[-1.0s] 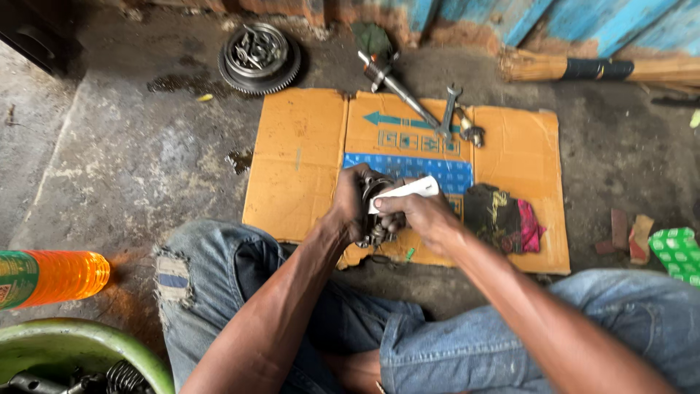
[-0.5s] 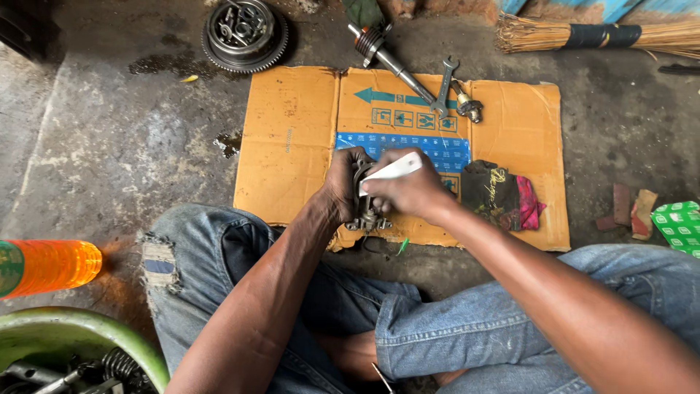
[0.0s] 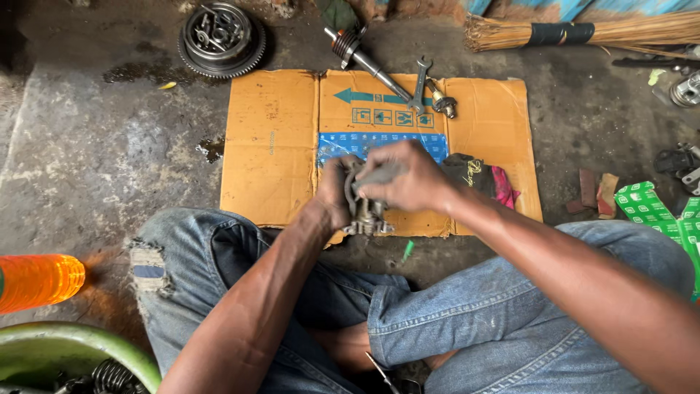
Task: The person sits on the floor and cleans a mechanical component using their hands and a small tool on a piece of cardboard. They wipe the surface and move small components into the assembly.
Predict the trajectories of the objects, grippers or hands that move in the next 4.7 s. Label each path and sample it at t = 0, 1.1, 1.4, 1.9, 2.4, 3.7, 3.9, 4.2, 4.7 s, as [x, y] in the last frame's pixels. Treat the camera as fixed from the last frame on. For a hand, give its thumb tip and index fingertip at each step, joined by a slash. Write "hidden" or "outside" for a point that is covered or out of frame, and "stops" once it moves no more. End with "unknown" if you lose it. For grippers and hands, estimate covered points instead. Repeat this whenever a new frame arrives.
silver metal housing with wire: [366, 204] [346, 186] [349, 182] [291, 143] [286, 133] stops
flat metal scraper blade: [377, 176] [407, 106] [395, 101] [399, 106] [409, 107] [485, 110] [486, 107] [478, 112] [445, 151]
short geared shaft component: [440, 100] [440, 100] [440, 100] [440, 100] [440, 100] [483, 83] [480, 87] [418, 109] [362, 153]
left hand: [355, 164]/[367, 173] [333, 131]/[366, 154] [325, 138]/[357, 152] [310, 154]/[306, 109] [304, 133]/[302, 101] [444, 111]/[459, 96] [443, 105]/[459, 100] [394, 127]/[388, 120] [348, 168]/[350, 155]
right hand: [361, 192]/[362, 185] [394, 136]/[399, 129] [391, 127]/[395, 127] [395, 134]/[400, 134] [399, 137]/[404, 133] [443, 146]/[445, 136] [445, 149]/[444, 152] [436, 147]/[443, 145] [419, 114]/[430, 105]

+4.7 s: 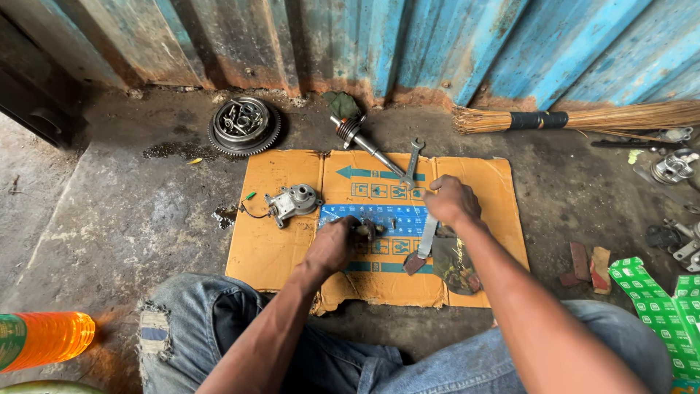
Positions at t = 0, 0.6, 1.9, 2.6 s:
open-ended steel wrench: [412, 163] [430, 181] [430, 156] [421, 222]
right hand: [423, 194]/[434, 187] [431, 191]/[430, 197] [451, 169]/[423, 146] [413, 232]/[413, 222]

